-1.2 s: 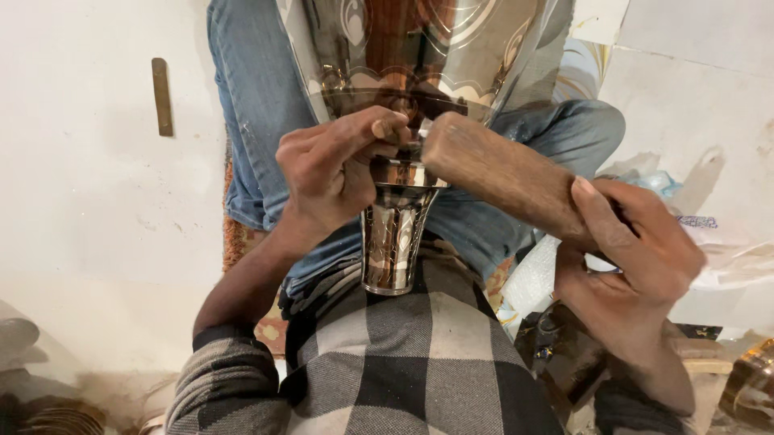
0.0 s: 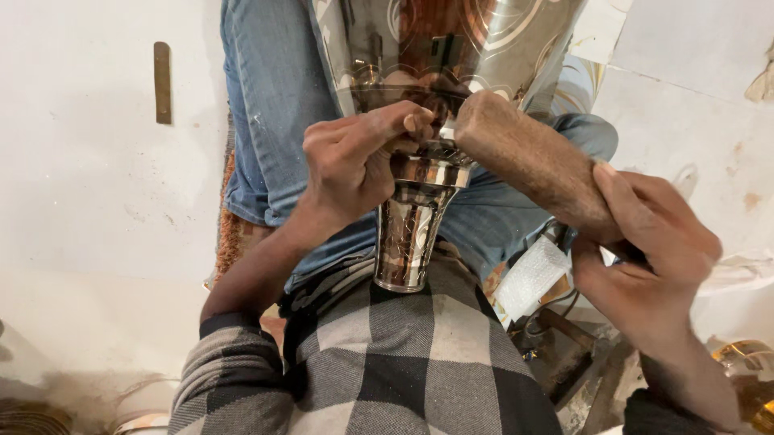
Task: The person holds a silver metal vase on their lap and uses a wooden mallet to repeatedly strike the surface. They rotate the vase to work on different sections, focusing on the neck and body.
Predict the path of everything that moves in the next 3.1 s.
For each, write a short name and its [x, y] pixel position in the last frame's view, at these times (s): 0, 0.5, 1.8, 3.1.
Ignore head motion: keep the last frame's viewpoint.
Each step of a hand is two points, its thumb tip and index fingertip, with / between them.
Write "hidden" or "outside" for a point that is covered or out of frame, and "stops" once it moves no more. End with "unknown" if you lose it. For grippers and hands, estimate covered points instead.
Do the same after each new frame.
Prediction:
engraved silver metal vase: [426, 82] [428, 78] [423, 72] [417, 58]
wooden mallet: [550, 172] [549, 179] [627, 138] [531, 136]
small metal chisel: [423, 132] [438, 145] [426, 132] [406, 127]
left hand: [395, 123]/[426, 111] [402, 130]/[438, 123] [398, 130]/[422, 113] [384, 124]/[407, 111]
right hand: [587, 235]/[596, 166] [594, 226]/[628, 191] [586, 213]/[584, 166] [625, 232]/[583, 134]

